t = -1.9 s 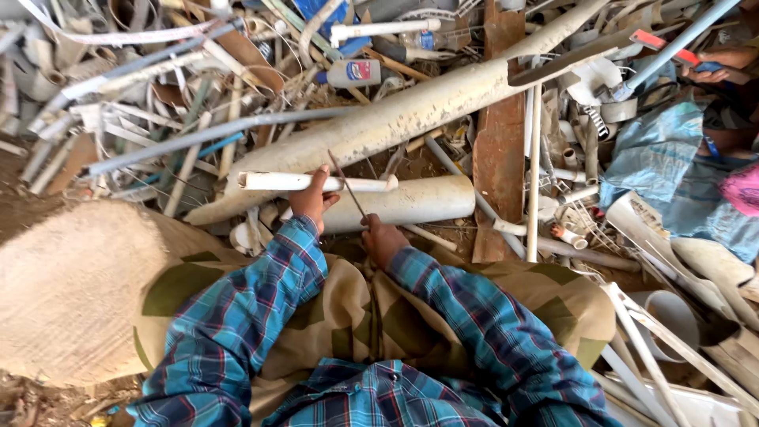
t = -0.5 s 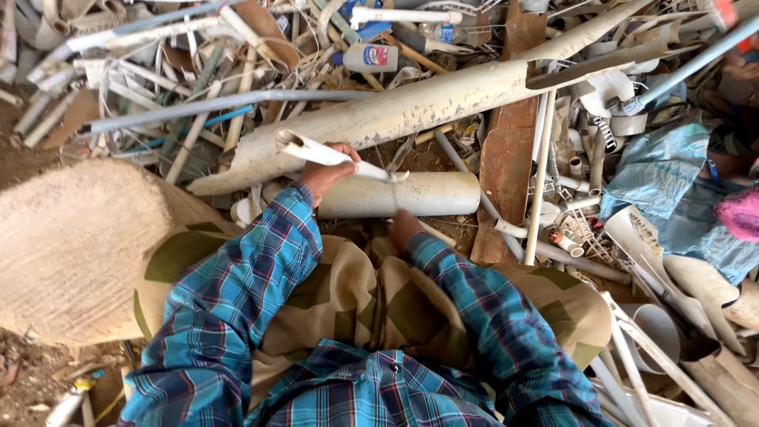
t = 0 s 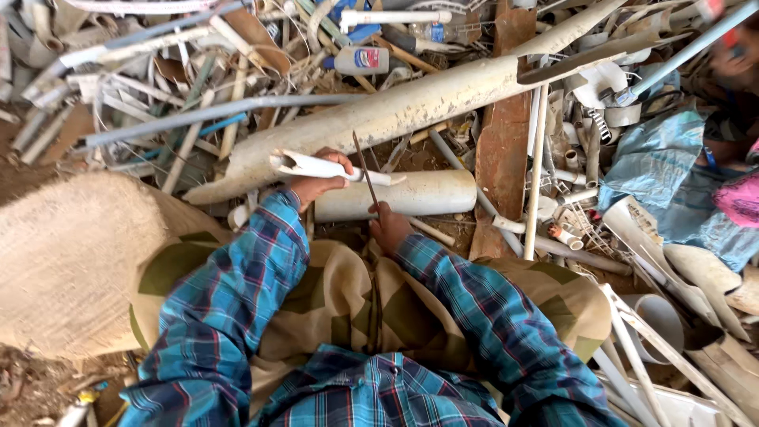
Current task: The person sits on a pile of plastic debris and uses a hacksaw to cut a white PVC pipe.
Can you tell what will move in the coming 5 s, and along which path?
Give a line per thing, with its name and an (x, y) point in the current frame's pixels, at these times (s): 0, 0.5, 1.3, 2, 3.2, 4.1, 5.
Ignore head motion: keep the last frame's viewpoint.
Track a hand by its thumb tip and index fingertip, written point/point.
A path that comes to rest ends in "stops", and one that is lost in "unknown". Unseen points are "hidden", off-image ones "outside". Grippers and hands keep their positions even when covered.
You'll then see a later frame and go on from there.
thin white PVC pipe: (337, 170) (337, 168) (336, 168) (332, 162) (318, 157) (324, 159) (332, 166)
red hacksaw blade: (365, 173) (388, 183) (378, 181) (394, 191) (355, 172) (373, 183) (366, 181)
left hand: (348, 185)/(348, 176) (343, 186)/(344, 174) (344, 185)/(344, 174) (344, 166)/(341, 162) (338, 159)/(325, 151) (339, 156)/(329, 154) (340, 157)/(336, 156)

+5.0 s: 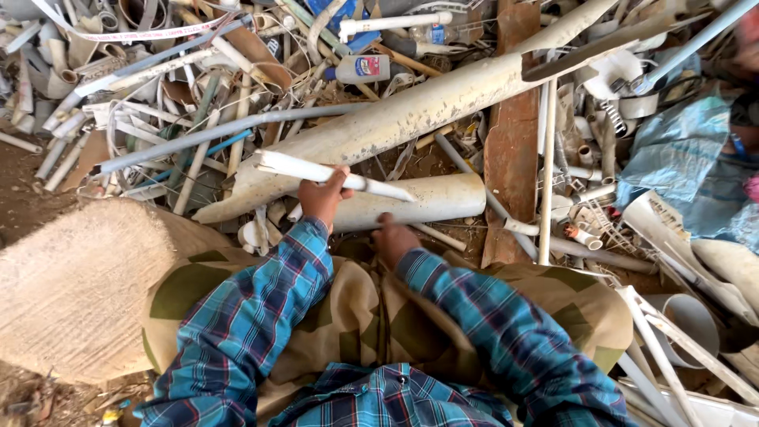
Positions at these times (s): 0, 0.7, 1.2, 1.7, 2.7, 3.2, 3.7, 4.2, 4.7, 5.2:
red hacksaw blade: (371, 190) (362, 178) (392, 190) (365, 192) (349, 182) (384, 193) (356, 190) (383, 189) (354, 183) (395, 188)
right hand: (377, 234)/(385, 223) (374, 235)/(379, 224) (386, 230)/(395, 225) (363, 236)/(367, 223) (361, 238)/(363, 224) (377, 234)/(383, 226) (359, 236)/(363, 225) (372, 226)/(379, 214) (363, 227)/(367, 217) (385, 226)/(393, 218)

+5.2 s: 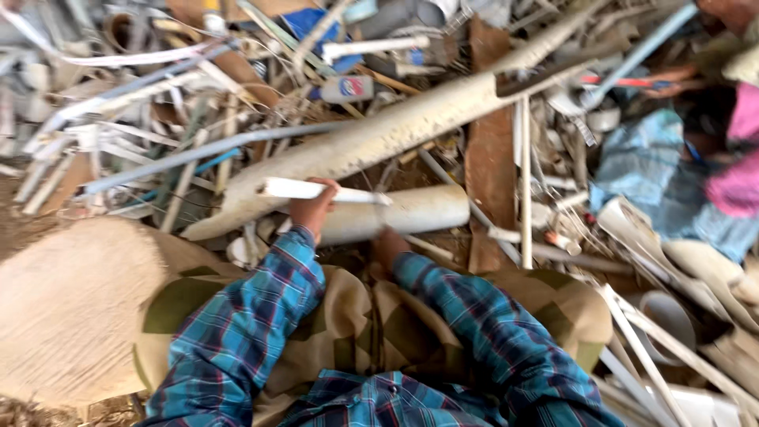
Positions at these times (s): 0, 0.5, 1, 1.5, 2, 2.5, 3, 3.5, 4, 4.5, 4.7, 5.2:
thin white PVC pipe: (326, 192) (327, 193) (327, 193) (327, 195) (323, 196) (324, 195) (317, 201) (302, 207) (298, 208) (302, 204) stops
red hacksaw blade: (379, 202) (360, 201) (381, 195) (354, 186) (376, 194) (369, 197) (369, 201) (356, 197) (366, 198) (344, 194) (364, 202) (357, 203)
left hand: (334, 188)/(333, 187) (340, 193)/(340, 186) (337, 191)/(335, 186) (339, 191)/(337, 187) (337, 192)/(334, 187) (336, 191)/(334, 188) (325, 198)/(324, 192) (320, 202)/(320, 199) (312, 202)/(314, 203) (321, 198)/(322, 198) stops
right hand: (372, 240)/(380, 231) (368, 242)/(372, 232) (378, 232)/(380, 227) (372, 222)/(373, 202) (376, 224)/(384, 193) (385, 236)/(378, 199) (384, 241)/(370, 211) (377, 245)/(371, 203) (380, 240)/(373, 202) (370, 245)/(359, 203) (381, 240)/(372, 203) (374, 248)/(368, 206)

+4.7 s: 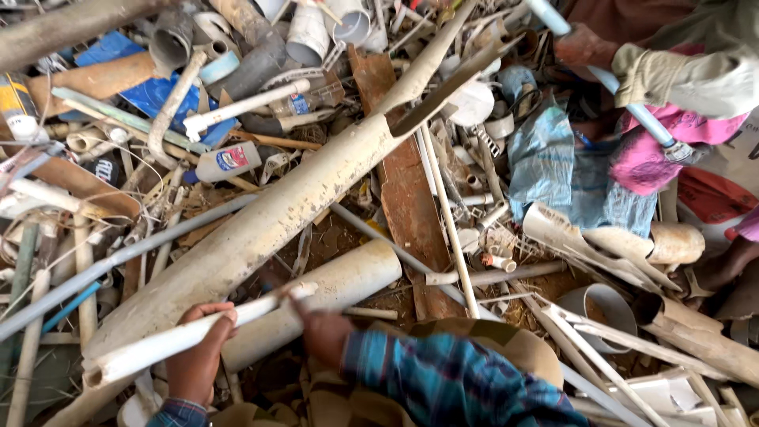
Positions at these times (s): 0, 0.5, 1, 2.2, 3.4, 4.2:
thin white PVC pipe: (202, 329) (207, 323) (212, 316) (225, 311) (239, 318) (229, 307)
left hand: (228, 312)/(229, 308) (231, 310)/(232, 304) (236, 306)/(232, 302) (250, 318)/(247, 299) (262, 326)/(260, 313) (255, 309)/(248, 300)

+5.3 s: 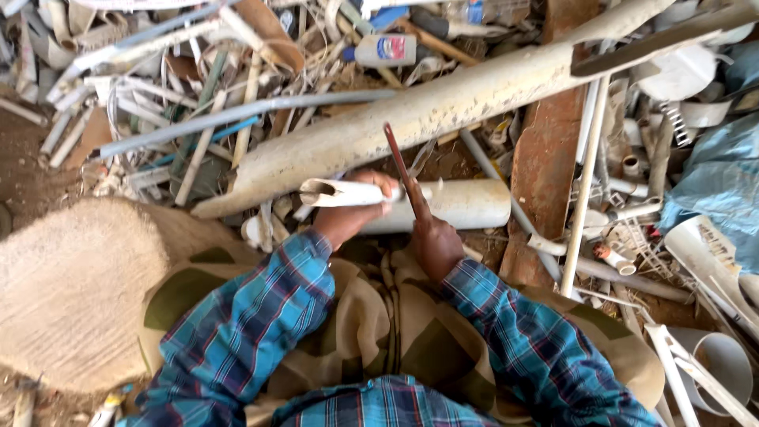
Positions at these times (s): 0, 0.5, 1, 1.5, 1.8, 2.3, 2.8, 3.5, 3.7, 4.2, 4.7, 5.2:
thin white PVC pipe: (362, 193) (361, 186) (360, 193) (361, 198) (368, 199) (372, 174) (401, 191) (382, 198) (384, 194) (381, 197) (386, 195) (378, 200)
red hacksaw blade: (403, 170) (427, 189) (396, 182) (418, 186) (425, 188) (419, 172) (470, 119) (460, 124) (399, 158) (469, 120) (395, 165) (455, 122)
left hand: (389, 207)/(388, 196) (379, 201)/(377, 189) (374, 209)/(374, 200) (377, 216)/(382, 204) (382, 215)/(384, 207) (389, 187)/(389, 171) (412, 195)/(410, 176) (399, 199)/(390, 183) (402, 198)/(392, 182) (402, 201)/(389, 184) (405, 202)/(396, 177) (406, 200)/(394, 187)
right hand: (417, 229)/(423, 186) (427, 226)/(432, 181) (417, 232)/(413, 197) (419, 228)/(425, 179) (427, 227)/(430, 178) (426, 208)/(427, 175) (469, 177)/(469, 178) (466, 178)/(467, 179) (441, 201)/(442, 199) (473, 174)/(473, 171) (434, 206)/(433, 200) (462, 182)/(464, 182)

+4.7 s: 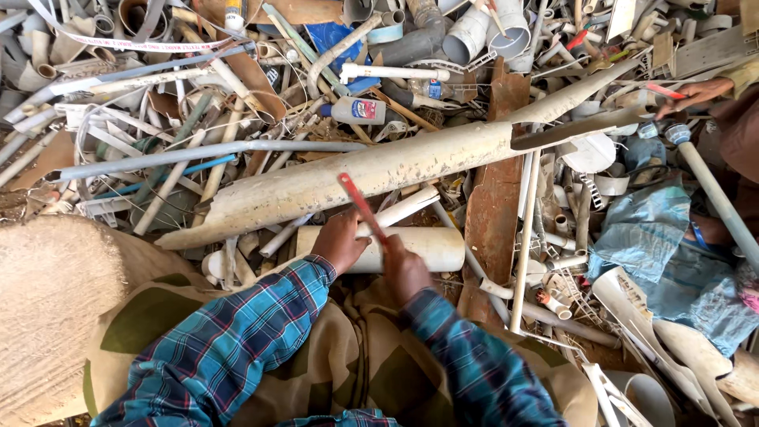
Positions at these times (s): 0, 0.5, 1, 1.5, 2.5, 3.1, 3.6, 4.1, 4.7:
thin white PVC pipe: (353, 232) (345, 237) (340, 242) (339, 234) (333, 237) (317, 241) (318, 240) (323, 242) (331, 240)
red hacksaw blade: (362, 206) (417, 173) (406, 182) (357, 201) (416, 173) (406, 201) (415, 211) (412, 212) (382, 229)
right hand: (396, 245)/(395, 240) (422, 225)/(423, 225) (421, 229)/(422, 220) (392, 244)/(391, 236) (424, 228)/(424, 214) (424, 235)/(422, 214) (416, 244)/(416, 223) (418, 233)/(421, 218) (397, 247)/(398, 230)

